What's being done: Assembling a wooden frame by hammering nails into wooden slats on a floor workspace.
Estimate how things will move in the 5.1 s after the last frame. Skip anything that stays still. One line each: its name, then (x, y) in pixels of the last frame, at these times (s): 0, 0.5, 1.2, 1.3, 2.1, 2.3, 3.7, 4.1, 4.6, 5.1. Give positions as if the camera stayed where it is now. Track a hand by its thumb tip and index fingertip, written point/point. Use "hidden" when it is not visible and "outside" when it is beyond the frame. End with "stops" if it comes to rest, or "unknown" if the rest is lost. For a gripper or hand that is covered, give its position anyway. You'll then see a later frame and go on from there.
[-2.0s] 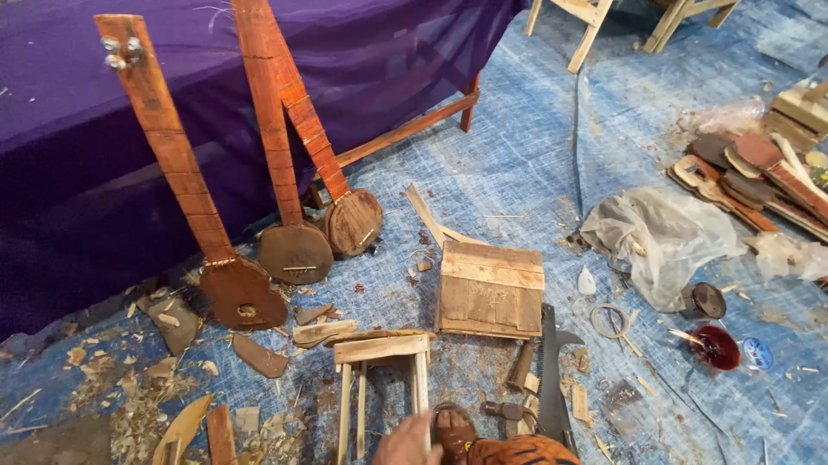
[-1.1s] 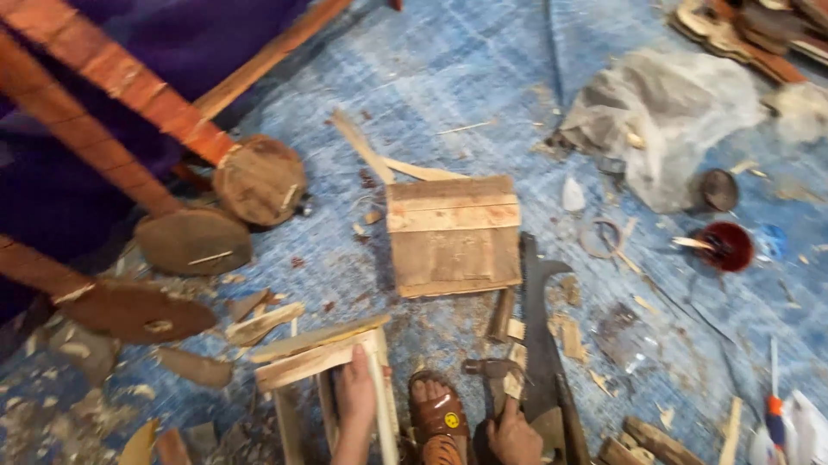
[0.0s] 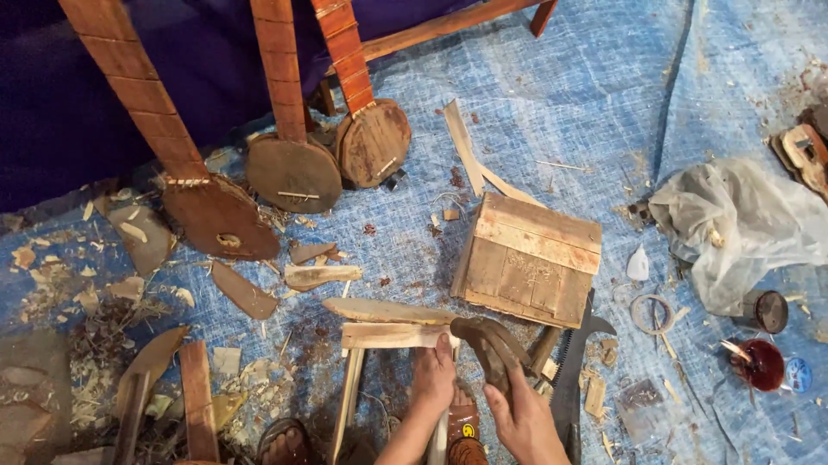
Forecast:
claw hammer: (494, 357) (515, 356) (502, 359) (507, 358) (507, 366) (505, 362) (509, 360) (499, 366) (539, 377) (530, 378)
left hand: (441, 338)/(445, 340) (440, 337)/(439, 324) (443, 335)/(444, 330) (442, 334)/(443, 328) (432, 336)/(438, 337) (431, 334)/(445, 334) (430, 340)/(442, 351) (428, 337)/(439, 343) (439, 334)/(441, 369) (453, 358)/(433, 335)
right hand: (491, 387)/(504, 356) (505, 396)/(516, 377) (489, 394)/(502, 366) (496, 400)/(506, 369) (498, 405)/(505, 386) (493, 400)/(502, 373) (507, 400)/(517, 365) (497, 397)/(501, 365) (528, 412)/(538, 377) (510, 407)/(516, 375)

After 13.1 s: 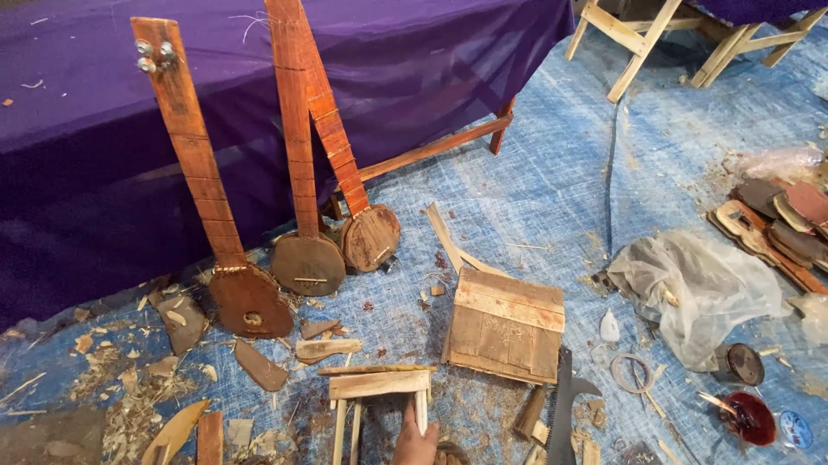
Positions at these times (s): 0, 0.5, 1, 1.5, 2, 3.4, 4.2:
stool-like pale wooden frame: (379, 411) (377, 411) (418, 385) (408, 390) (408, 382) (379, 396) (389, 397)
left hand: (432, 427)/(411, 399) (430, 424)/(410, 397) (390, 410)/(402, 393) (356, 417)/(364, 401) (339, 401)/(331, 388) (339, 389)/(324, 374) (343, 387)/(330, 350)

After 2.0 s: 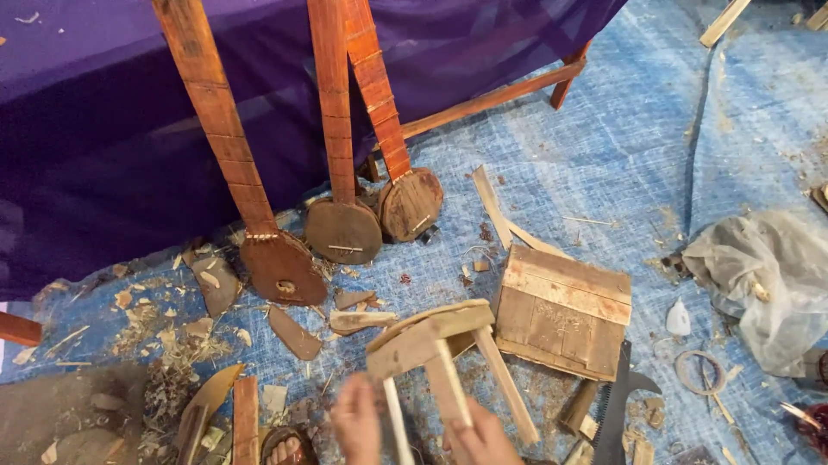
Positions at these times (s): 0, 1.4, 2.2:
stool-like pale wooden frame: (442, 375) (410, 386) (421, 390)
left hand: (368, 389)/(359, 372) (368, 377)/(352, 358) (373, 375)/(360, 334)
right hand: (458, 428)/(446, 396) (463, 398)/(453, 377) (462, 399)/(468, 365)

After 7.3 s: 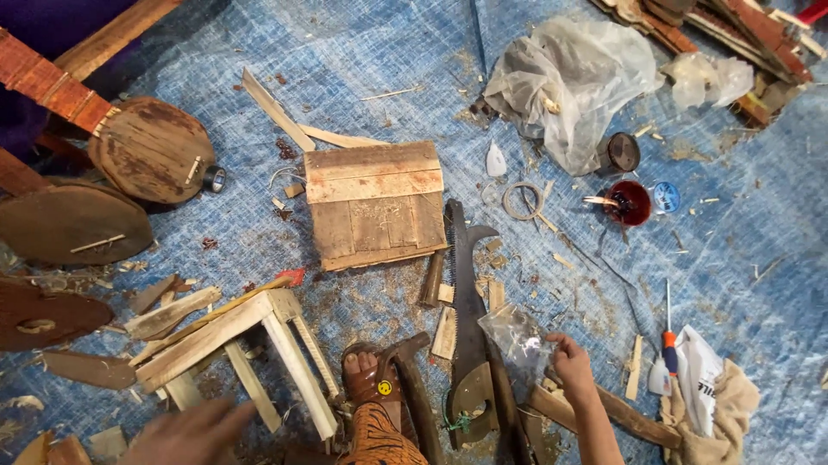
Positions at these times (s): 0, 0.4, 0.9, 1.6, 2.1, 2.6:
small clear bag of nails: (517, 342) (537, 348) (450, 325) (423, 338) (427, 360) (421, 356)
left hand: (270, 459)/(282, 390) (440, 341)/(442, 310) (419, 311)/(424, 295) (391, 333)/(392, 311) (402, 341)/(418, 319) (396, 337)/(408, 310)
right hand: (557, 356)/(546, 339) (578, 347)/(566, 342) (547, 329)/(537, 319) (473, 347)/(451, 338) (449, 366)/(442, 332) (441, 351)/(435, 364)

